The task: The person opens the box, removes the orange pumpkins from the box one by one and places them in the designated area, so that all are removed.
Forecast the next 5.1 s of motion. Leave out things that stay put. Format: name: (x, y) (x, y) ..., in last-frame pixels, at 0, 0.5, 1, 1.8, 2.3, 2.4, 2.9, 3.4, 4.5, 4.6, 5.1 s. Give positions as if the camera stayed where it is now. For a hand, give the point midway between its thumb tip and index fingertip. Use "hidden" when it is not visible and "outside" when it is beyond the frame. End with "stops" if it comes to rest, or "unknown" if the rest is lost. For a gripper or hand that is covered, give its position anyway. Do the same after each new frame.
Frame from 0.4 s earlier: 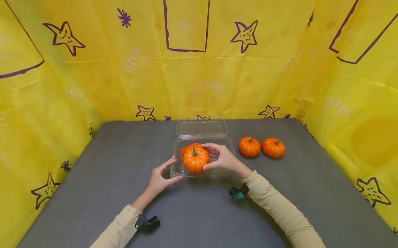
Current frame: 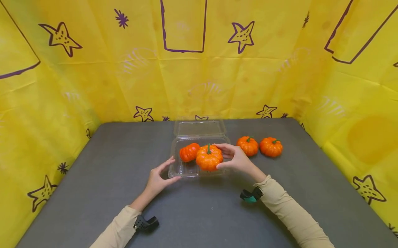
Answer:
small orange pumpkin: (209, 158) (237, 158) (249, 161) (251, 165) stops
right hand: (213, 156) (243, 160) (254, 162) (255, 167) (256, 166) (258, 164) (248, 134) (201, 135) (189, 153) (190, 153) (192, 154)

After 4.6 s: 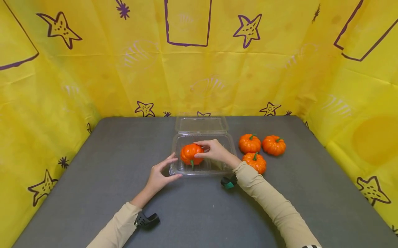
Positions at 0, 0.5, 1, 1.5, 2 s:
small orange pumpkin: (192, 154) (194, 153) (206, 147) (244, 147) (279, 160)
right hand: (192, 150) (195, 151) (208, 148) (249, 146) (285, 161)

